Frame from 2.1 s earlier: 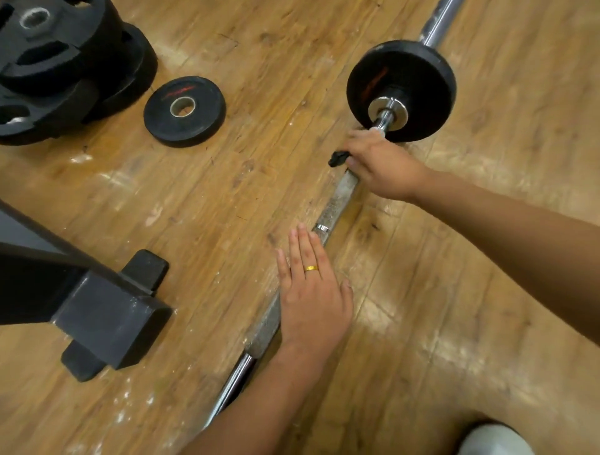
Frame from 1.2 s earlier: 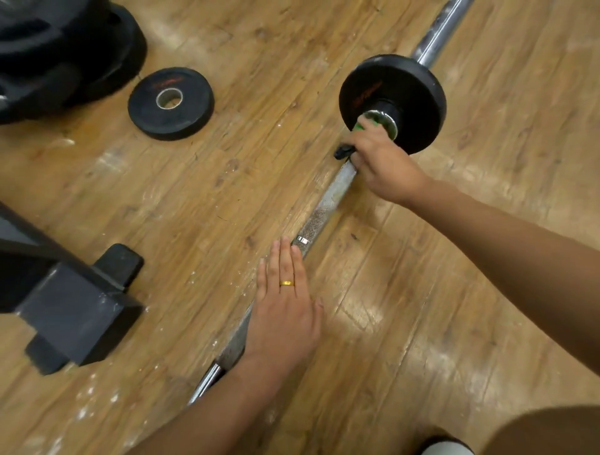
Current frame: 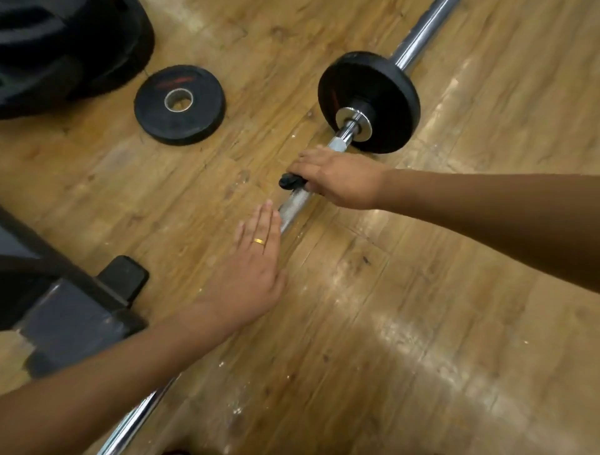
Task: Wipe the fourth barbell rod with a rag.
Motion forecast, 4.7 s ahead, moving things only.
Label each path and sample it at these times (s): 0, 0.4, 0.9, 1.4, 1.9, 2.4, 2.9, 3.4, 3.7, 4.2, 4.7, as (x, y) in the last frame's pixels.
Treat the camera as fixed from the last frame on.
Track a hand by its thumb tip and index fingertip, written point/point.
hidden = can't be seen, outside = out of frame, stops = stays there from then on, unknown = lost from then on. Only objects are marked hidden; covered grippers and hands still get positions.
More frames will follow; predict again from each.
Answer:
green and black rag: (300, 178) (300, 178) (309, 143) (369, 19) (368, 50) (376, 55) (395, 76) (426, 63) (443, 64) (483, 30) (492, 7)
left hand: (286, 264)/(272, 208) (292, 261)/(273, 216) (289, 232)/(264, 215) (295, 202)/(282, 155) (346, 147)/(315, 110) (364, 157)/(329, 124) (392, 177)/(361, 134) (405, 200)/(379, 154) (409, 220)/(389, 172) (421, 214)/(399, 166) (416, 212)/(395, 163)
right hand: (307, 183)/(289, 168) (312, 181)/(294, 166) (324, 121)/(297, 123) (401, 26)/outside (363, 68)/(347, 56) (383, 59)/(369, 47) (402, 88)/(386, 74) (434, 72)/(423, 57) (453, 71)/(439, 56) (492, 38)/(478, 30) (497, 10)/(486, 10)

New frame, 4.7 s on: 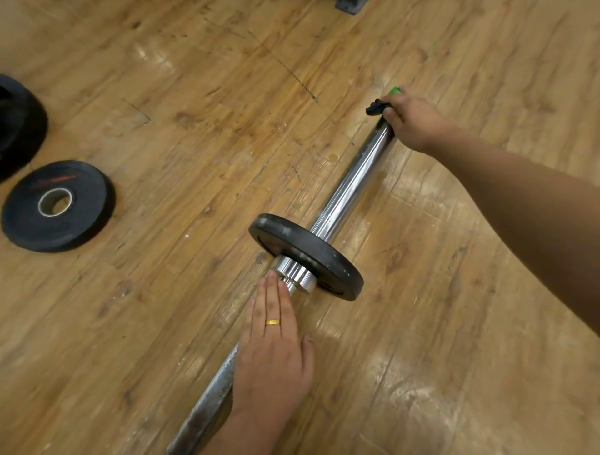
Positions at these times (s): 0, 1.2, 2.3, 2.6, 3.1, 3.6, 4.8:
green and black rag: (384, 103) (380, 105) (372, 115) (368, 118) (360, 134) (326, 181) (292, 139)
left hand: (303, 340)/(276, 283) (304, 337)/(278, 288) (304, 334)/(277, 285) (303, 335)/(276, 283) (304, 334)/(276, 282) (295, 324)/(267, 275) (243, 275)/(216, 237)
right hand: (387, 109)/(381, 104) (386, 102)/(387, 109) (377, 109)/(379, 120) (375, 112)/(379, 124) (367, 133)/(369, 143) (326, 176)/(327, 185) (301, 143)/(292, 136)

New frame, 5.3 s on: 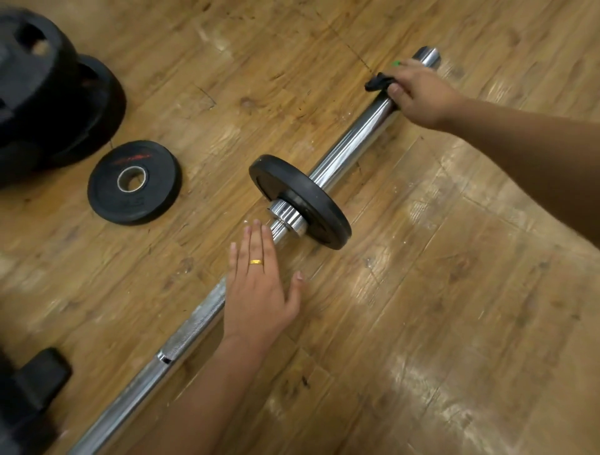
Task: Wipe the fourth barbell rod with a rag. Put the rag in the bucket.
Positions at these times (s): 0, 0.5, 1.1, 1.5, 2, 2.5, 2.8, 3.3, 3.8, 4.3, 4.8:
green and black rag: (382, 81) (346, 98) (317, 106) (325, 118) (401, 238) outside outside hidden hidden hidden hidden
left hand: (296, 266)/(262, 226) (271, 247)/(240, 208) (266, 231)/(222, 191) (243, 229)/(218, 190) (274, 309)/(274, 243) outside/(553, 355) outside unknown
right hand: (395, 88)/(385, 80) (350, 106)/(340, 96) (323, 114)/(313, 100) (369, 129)/(322, 100) (457, 284)/(414, 219) outside unknown

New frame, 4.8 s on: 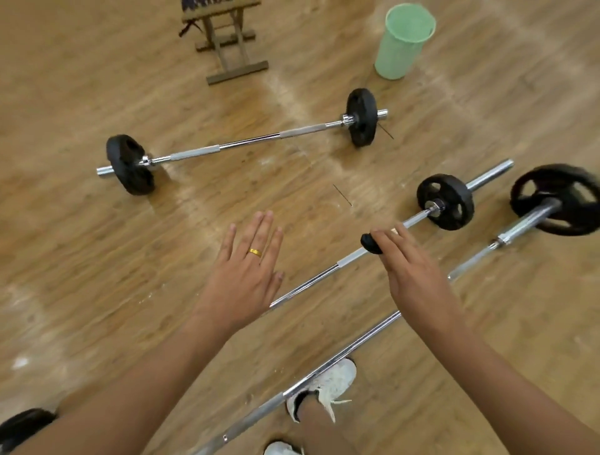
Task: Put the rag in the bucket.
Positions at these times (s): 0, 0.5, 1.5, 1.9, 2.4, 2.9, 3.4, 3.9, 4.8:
green and black rag: (373, 243) (454, 127) outside outside outside outside outside outside outside
left hand: (279, 268)/(273, 227) (349, 139)/(349, 94) outside outside outside outside outside outside outside
right hand: (393, 264)/(378, 235) (486, 166)/(470, 114) outside outside outside outside outside outside outside

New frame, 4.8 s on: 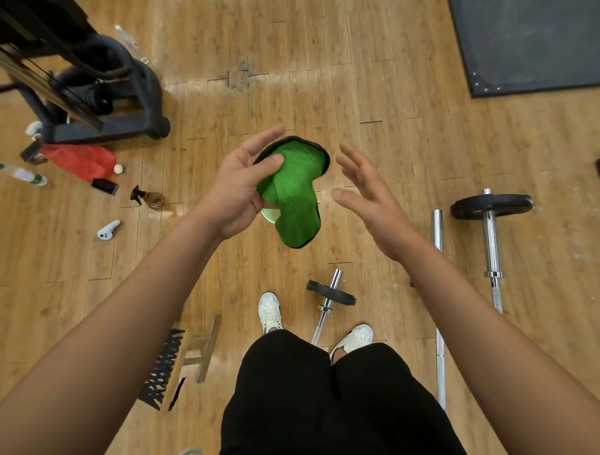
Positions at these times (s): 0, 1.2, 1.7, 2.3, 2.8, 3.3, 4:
green and black rag: (293, 188) (315, 227) (275, 218) (296, 214) (300, 220) stops
left hand: (280, 160)/(282, 132) (314, 235)/(310, 208) (255, 224)/(272, 203) (287, 217)/(298, 207) (295, 230)/(301, 214) (287, 226)/(296, 210) (291, 227)/(292, 211)
right hand: (330, 191)/(342, 143) (314, 228)/(304, 215) (302, 225)/(299, 197) (313, 229)/(316, 213) (308, 227)/(308, 214) (308, 232)/(309, 218) (317, 245)/(318, 231)

